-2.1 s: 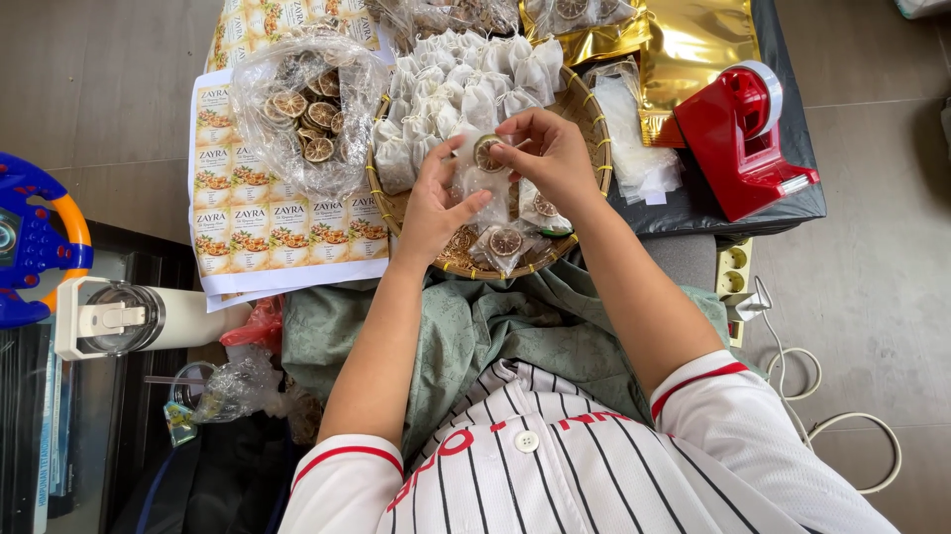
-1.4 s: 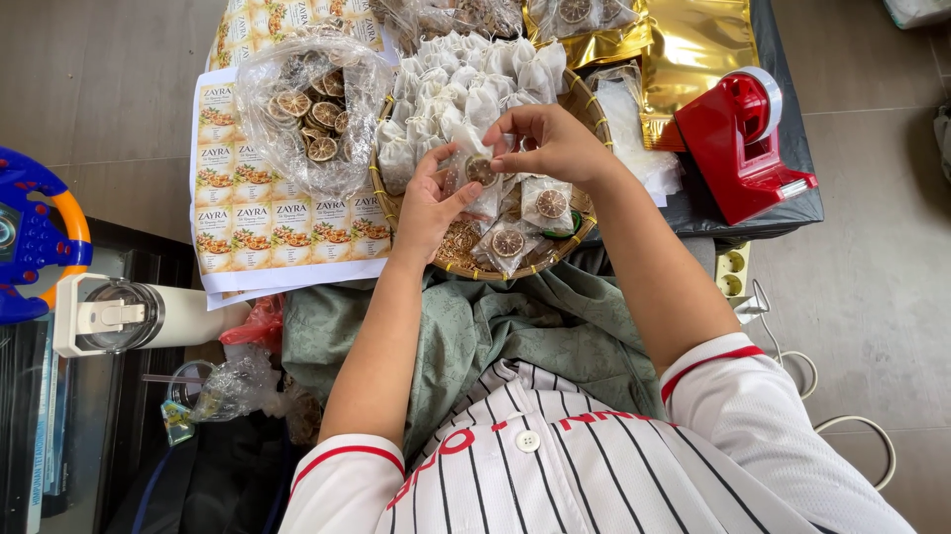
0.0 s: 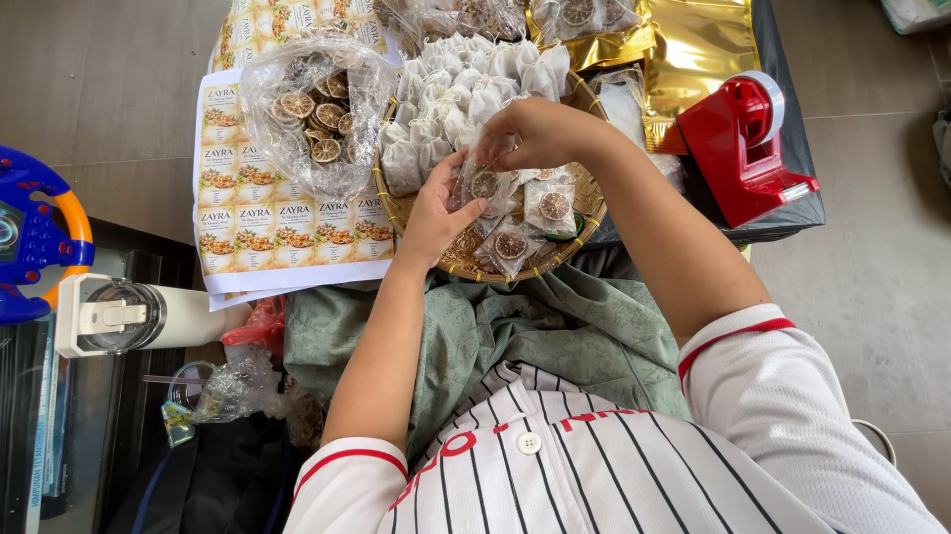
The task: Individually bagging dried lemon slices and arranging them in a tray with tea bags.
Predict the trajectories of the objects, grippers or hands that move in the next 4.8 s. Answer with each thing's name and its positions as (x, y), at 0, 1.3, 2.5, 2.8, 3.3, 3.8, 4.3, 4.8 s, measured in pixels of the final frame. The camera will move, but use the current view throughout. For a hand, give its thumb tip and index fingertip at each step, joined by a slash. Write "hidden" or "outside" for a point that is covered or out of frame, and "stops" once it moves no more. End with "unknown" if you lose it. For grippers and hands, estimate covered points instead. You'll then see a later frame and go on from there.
dried lemon slice: (484, 184) (465, 183) hidden hidden hidden hidden hidden hidden
clear pouch with tea bag: (483, 181) (465, 171) (469, 174) (469, 172) (473, 180) (465, 168) (479, 185) (483, 192)
left hand: (487, 201)/(470, 150) (483, 194)/(461, 142) (470, 184)/(457, 143) (471, 185)/(458, 146) (505, 209)/(466, 144) (480, 188)/(467, 156) (481, 195)/(476, 171) (468, 185)/(477, 173)
right hand: (498, 169)/(483, 166) (485, 187)/(467, 179) (469, 168)/(470, 163) (482, 184)/(478, 170) (474, 151)/(481, 152) (460, 174)/(468, 188) (475, 164)/(469, 184) (479, 172)/(465, 176)

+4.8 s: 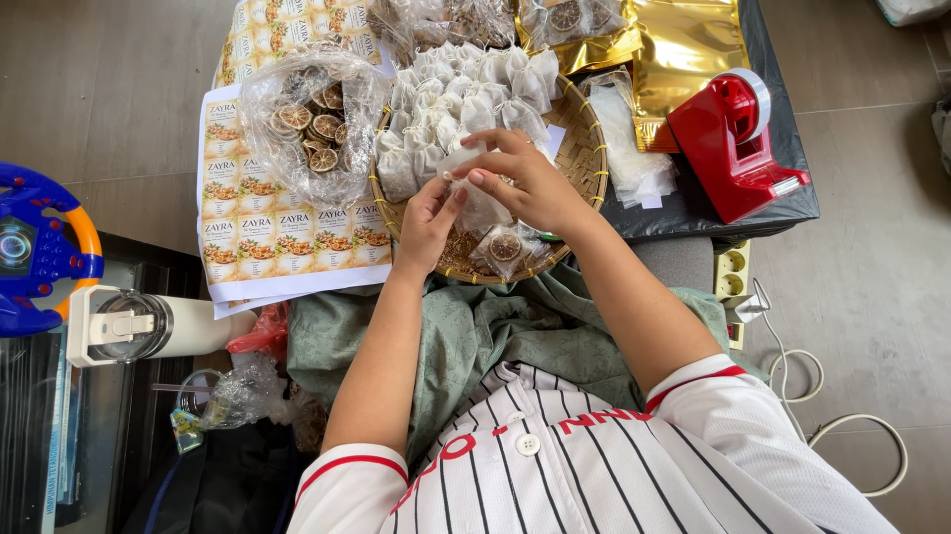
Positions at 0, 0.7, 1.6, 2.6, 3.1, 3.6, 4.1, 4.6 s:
left hand: (462, 187)/(470, 175) (469, 187)/(476, 177) (474, 195)/(480, 183) (480, 193)/(485, 183) (474, 183)/(487, 192) (478, 182)/(487, 174) (483, 195)/(488, 180) (485, 202)/(491, 179)
right hand: (470, 173)/(458, 178) (495, 173)/(506, 150) (481, 200)/(473, 203) (494, 187)/(506, 163) (497, 189)/(505, 171) (502, 183)/(517, 156) (517, 193)/(477, 181) (488, 203)/(490, 205)

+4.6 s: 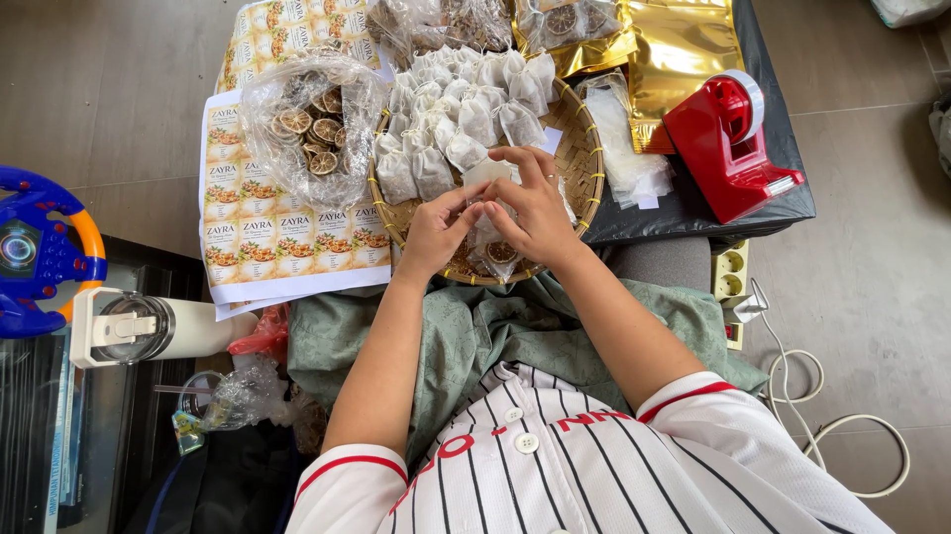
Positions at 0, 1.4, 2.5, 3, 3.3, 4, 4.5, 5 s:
left hand: (483, 202)/(488, 179) (468, 195)/(481, 183) (463, 190)/(471, 194) (461, 196)/(467, 184) (463, 196)/(469, 185) (443, 194)/(454, 200) (485, 214)/(483, 201) (484, 213)/(476, 195)
right hand: (485, 203)/(488, 205) (494, 194)/(508, 177) (492, 196)/(501, 176) (502, 186)/(502, 169) (506, 187)/(502, 179) (521, 186)/(511, 185) (513, 196)/(499, 200) (483, 213)/(488, 167)

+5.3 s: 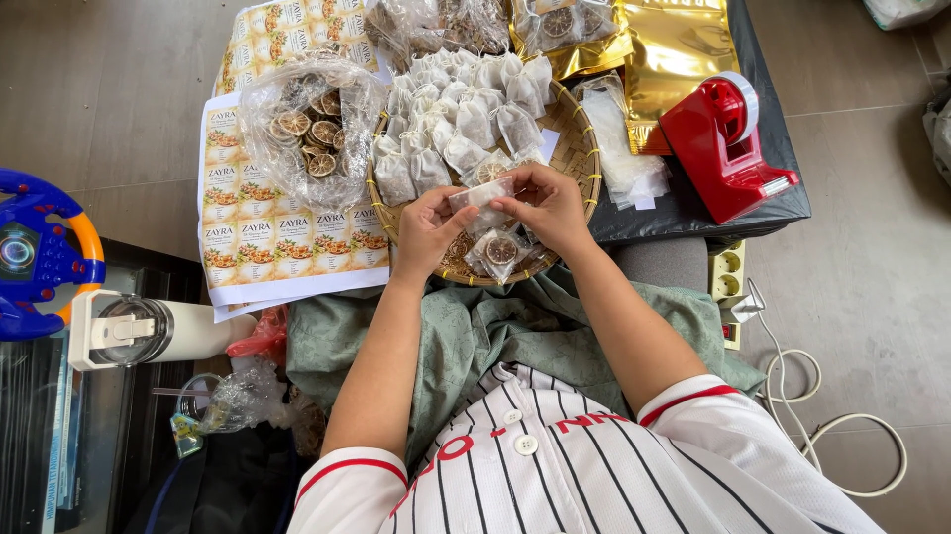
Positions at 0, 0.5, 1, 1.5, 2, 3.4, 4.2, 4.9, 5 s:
clear pouch with tea bag: (483, 205) (483, 200) (481, 198) (481, 198) (471, 189) (480, 185) (587, 133) (504, 228) (500, 229)
left hand: (478, 210)/(469, 194) (469, 199)/(465, 195) (465, 193)/(461, 191) (459, 192)/(459, 190) (490, 224)/(461, 168) (457, 192)/(457, 186) (443, 189)/(446, 187) stops
right hand: (492, 204)/(500, 179) (495, 193)/(499, 171) (495, 188)/(500, 172) (500, 183)/(504, 169) (479, 213)/(469, 209) (496, 192)/(503, 179) (605, 133)/(627, 112) (519, 205)/(513, 195) (512, 222)/(512, 213)

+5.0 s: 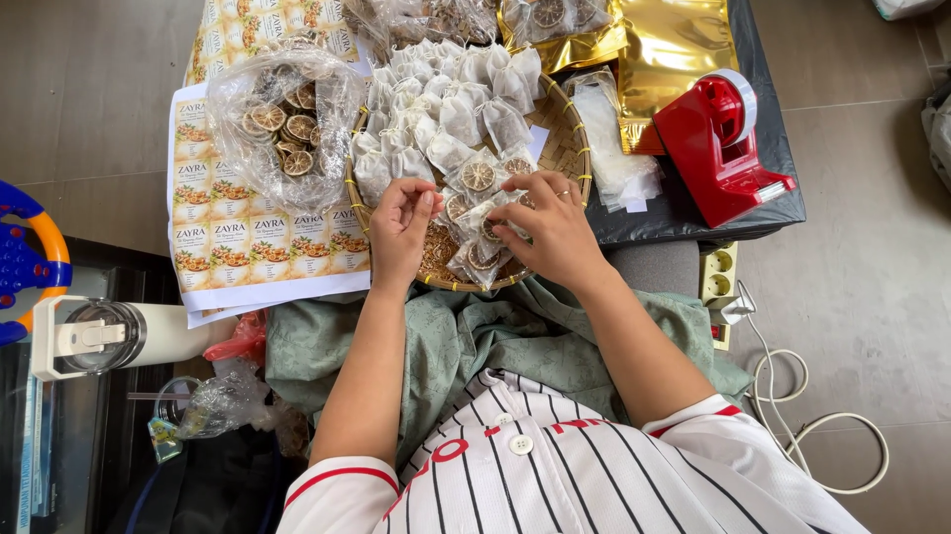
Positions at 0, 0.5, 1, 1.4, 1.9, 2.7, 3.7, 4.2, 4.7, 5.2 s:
dried lemon slice: (495, 228) (507, 208) stops
clear pouch with tea bag: (487, 227) (508, 213) stops
left hand: (427, 191)/(431, 190) (430, 190)/(432, 189) (518, 204)/(523, 194) (617, 138)/(611, 147) (607, 145)/(604, 144) (614, 131)/(609, 137) (599, 139)/(606, 142) (601, 140)/(613, 140) (603, 141)/(614, 136) (612, 127)/(620, 130)
right hand: (497, 228)/(496, 219) (612, 167)/(613, 145) (615, 177)/(616, 170) (620, 177)/(617, 166) (617, 182)/(618, 162) (616, 185)/(619, 149) (616, 187)/(622, 149) (618, 184)/(612, 149) (619, 185)/(611, 156) (621, 186)/(606, 161)

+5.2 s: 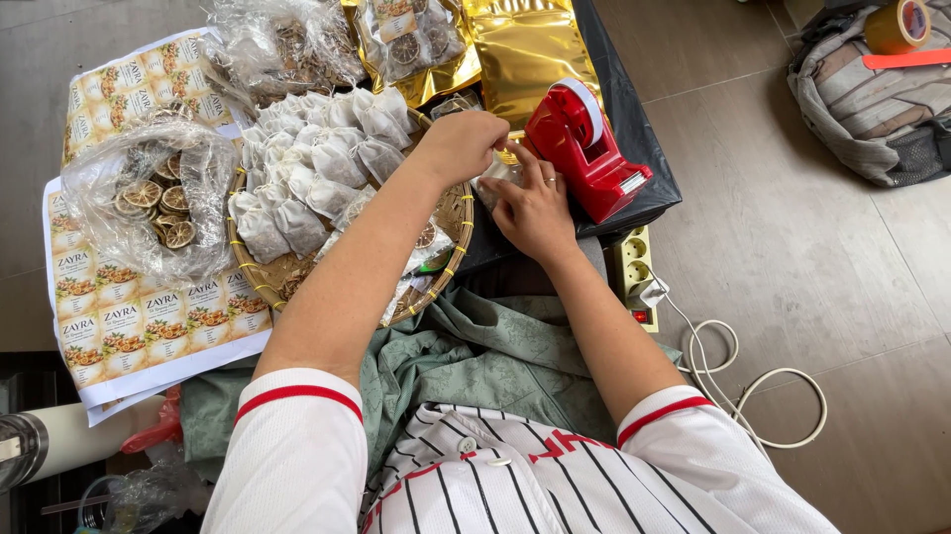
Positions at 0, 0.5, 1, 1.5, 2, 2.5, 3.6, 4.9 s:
empty dotted clear pouch: hidden (495, 164) (491, 160) (485, 94) (381, 267) (367, 353) (380, 338) (341, 325)
left hand: (488, 149)/(496, 150) (492, 139)/(503, 133) (493, 128)/(504, 127) (455, 67)/(466, 63) (336, 255)/(339, 237) (336, 339)/(342, 332) (364, 346)/(375, 350) (296, 309)/(297, 312)
right hand: (504, 204)/(484, 183) (502, 205)/(485, 185) (500, 199)/(483, 186) (499, 202)/(484, 188) (498, 204)/(482, 187) (404, 278)/(391, 257) (419, 264)/(426, 265) (417, 315)/(398, 296)

